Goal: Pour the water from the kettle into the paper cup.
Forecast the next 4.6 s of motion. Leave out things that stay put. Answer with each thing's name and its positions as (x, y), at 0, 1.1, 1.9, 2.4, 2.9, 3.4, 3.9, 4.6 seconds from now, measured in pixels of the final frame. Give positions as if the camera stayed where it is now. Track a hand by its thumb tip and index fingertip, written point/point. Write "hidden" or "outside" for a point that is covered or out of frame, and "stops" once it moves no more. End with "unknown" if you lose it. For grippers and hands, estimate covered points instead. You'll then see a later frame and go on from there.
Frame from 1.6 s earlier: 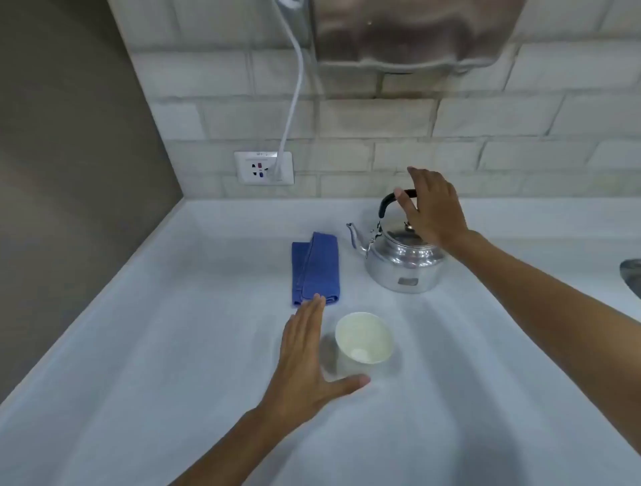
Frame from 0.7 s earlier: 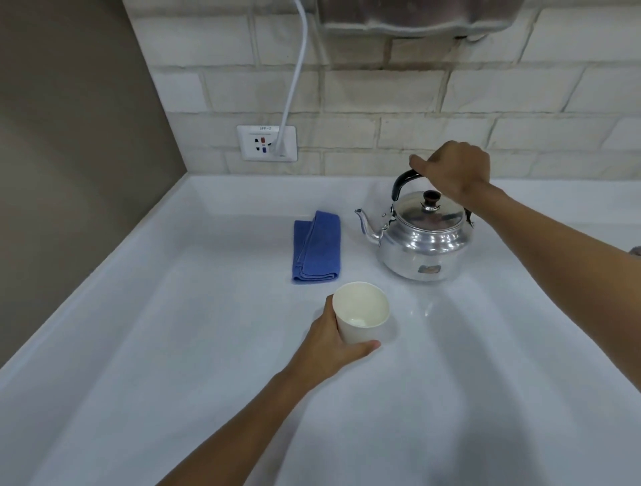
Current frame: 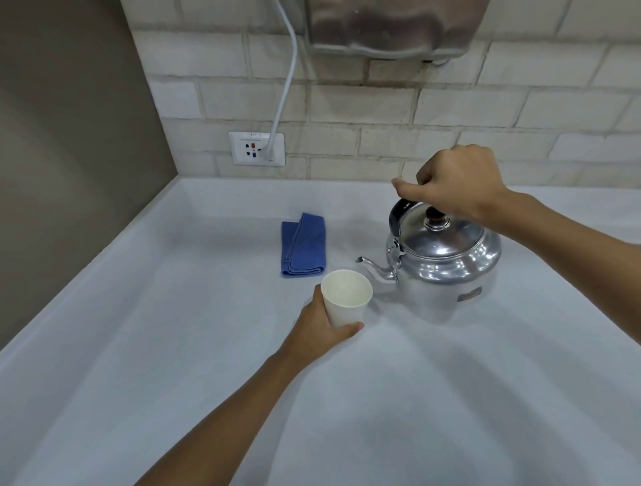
silver metal kettle: (443, 261) (452, 248) (458, 245) (455, 244) (456, 245) (462, 243) stops
right hand: (396, 179)/(445, 193) (387, 180)/(434, 191) (391, 174)/(442, 186) (383, 171)/(436, 186) (385, 176)/(436, 187) (389, 172)/(440, 185) stops

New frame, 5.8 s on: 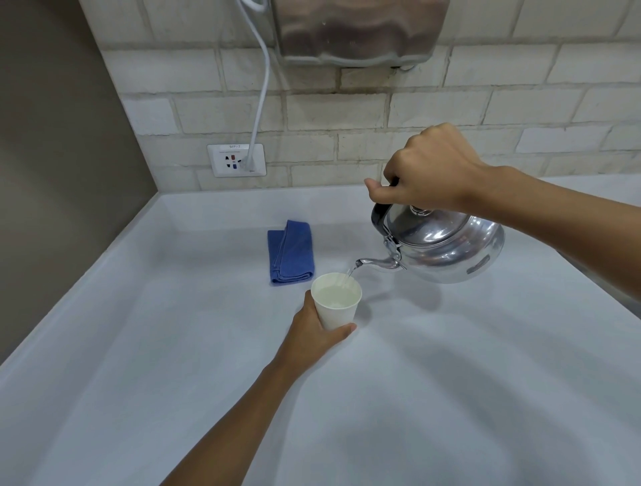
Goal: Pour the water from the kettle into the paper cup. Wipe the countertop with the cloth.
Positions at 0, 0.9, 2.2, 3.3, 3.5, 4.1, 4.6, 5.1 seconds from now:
silver metal kettle: (444, 240) (425, 261) (381, 229) stops
folded blue cloth: (290, 253) (290, 253) (290, 253) (294, 251) (293, 254) (304, 286) (312, 278) (268, 331)
left hand: (356, 324)/(326, 286) (357, 323)/(328, 290) (359, 325)/(330, 288) (305, 252)/(297, 233) (306, 245)/(297, 228) (318, 299)/(327, 265) (324, 278)/(327, 256) (288, 322)/(284, 291)
right hand: (372, 170)/(420, 180) (391, 175)/(429, 196) (376, 163)/(392, 177) (374, 298)/(378, 293) (375, 301)/(377, 278) stops

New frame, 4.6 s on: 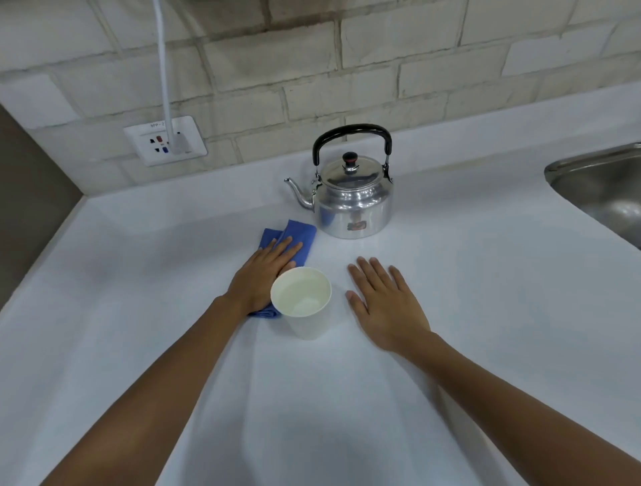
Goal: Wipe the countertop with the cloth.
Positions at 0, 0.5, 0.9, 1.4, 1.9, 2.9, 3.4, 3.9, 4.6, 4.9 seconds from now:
folded blue cloth: (280, 269) (233, 346) (243, 315) (220, 363) (227, 411) (326, 466) (328, 449) (403, 355) (404, 331) (407, 315)
left hand: (294, 267)/(295, 239) (253, 333)/(247, 294) (266, 302)/(255, 274) (243, 340)/(229, 309) (252, 388)/(232, 344) (324, 422)/(305, 362) (251, 356)/(233, 324) (250, 354)/(231, 322) (249, 364)/(231, 324) (250, 353)/(236, 339)
right hand: (352, 292)/(353, 259) (353, 294)/(352, 259) (351, 297)/(350, 262) (351, 293)/(352, 263) (352, 293)/(353, 263) (366, 286)/(368, 260) (292, 426)/(308, 387) (377, 336)/(381, 299) (382, 320)/(378, 286) (389, 302)/(380, 266)

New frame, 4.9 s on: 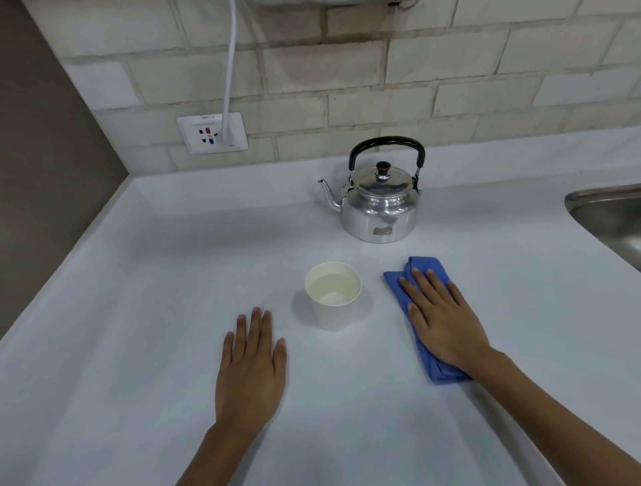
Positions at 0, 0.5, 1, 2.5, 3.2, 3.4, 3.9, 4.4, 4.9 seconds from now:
folded blue cloth: (429, 319) (393, 300) (426, 303) (391, 411) (373, 406) (310, 427) (265, 318) (283, 300) (296, 267)
left hand: (277, 337)/(261, 324) (278, 337)/(264, 322) (282, 346)/(260, 309) (280, 342)/(262, 311) (385, 381)/(370, 370) (324, 400)/(314, 376) (282, 295)/(275, 271) (303, 287)/(313, 263) (311, 253)/(314, 233)
right hand: (413, 304)/(404, 271) (372, 294)/(352, 271) (411, 295)/(391, 270) (391, 343)/(385, 302) (401, 300)/(397, 273) stops

